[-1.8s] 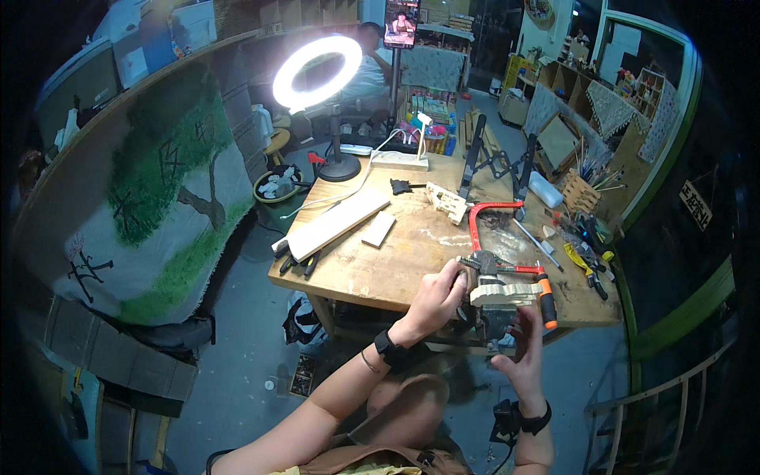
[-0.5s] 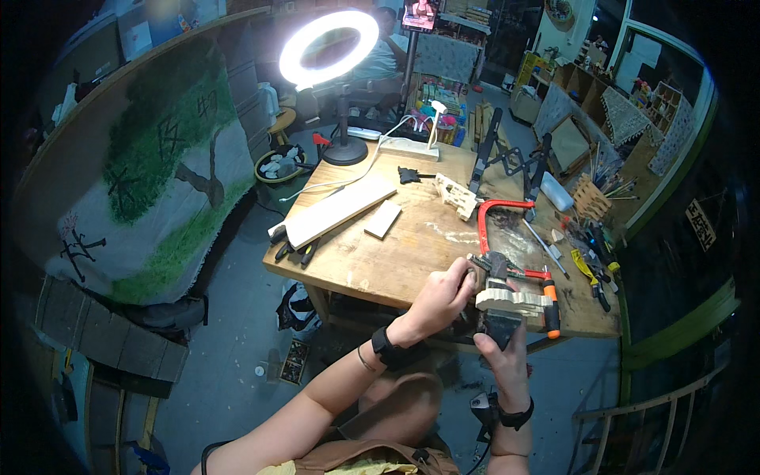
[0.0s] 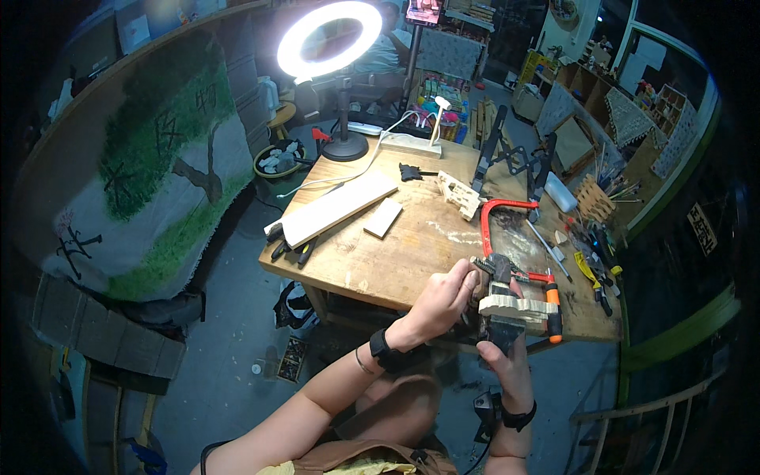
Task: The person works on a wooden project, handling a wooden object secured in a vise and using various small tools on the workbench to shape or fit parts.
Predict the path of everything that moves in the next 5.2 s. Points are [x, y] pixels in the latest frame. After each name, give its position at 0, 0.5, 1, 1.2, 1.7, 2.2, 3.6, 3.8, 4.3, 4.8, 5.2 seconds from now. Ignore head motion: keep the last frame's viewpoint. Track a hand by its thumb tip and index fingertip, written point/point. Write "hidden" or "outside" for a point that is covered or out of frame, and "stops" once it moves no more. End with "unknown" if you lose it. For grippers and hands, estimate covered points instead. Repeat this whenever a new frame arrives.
small dark hand tool: [471, 286] [473, 285] [473, 283] [476, 285] [476, 282] [474, 282] [475, 283] [474, 282] [473, 282] [470, 276] [469, 270]
left hand: [475, 273]/[473, 278] [476, 271]/[478, 276] [477, 273]/[472, 279] [479, 274]/[472, 278] [477, 272]/[472, 273] [476, 271]/[474, 274] [477, 270]/[475, 278] [478, 269]/[476, 277] [478, 271]/[472, 277] [476, 266]/[472, 269] [478, 273]/[474, 260]
right hand: [478, 346]/[509, 294] [483, 349]/[501, 304] [479, 350]/[506, 304] [480, 353]/[507, 308] [481, 352]/[507, 307] [483, 351]/[508, 299] [481, 348]/[501, 307] [481, 346]/[506, 301] [481, 345]/[510, 295] [480, 338]/[510, 283] [480, 326]/[497, 283]

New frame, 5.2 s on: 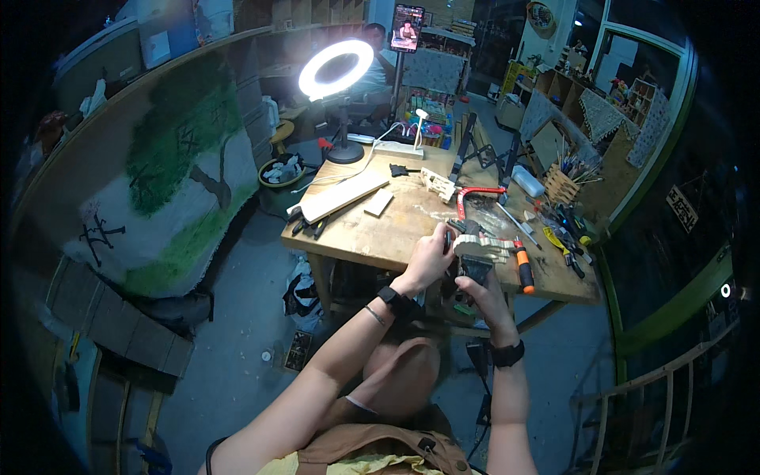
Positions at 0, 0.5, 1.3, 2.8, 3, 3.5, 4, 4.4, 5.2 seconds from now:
left hand: [455, 243]/[451, 233] [457, 236]/[447, 231] [448, 238]/[441, 220] [453, 243]/[447, 233] [454, 246]/[448, 240] [453, 258]/[448, 250] stops
right hand: [460, 281]/[472, 250] [458, 297]/[479, 271] [522, 290]/[533, 268] [514, 290]/[536, 276] [517, 290]/[537, 279] [513, 292]/[541, 288] unknown

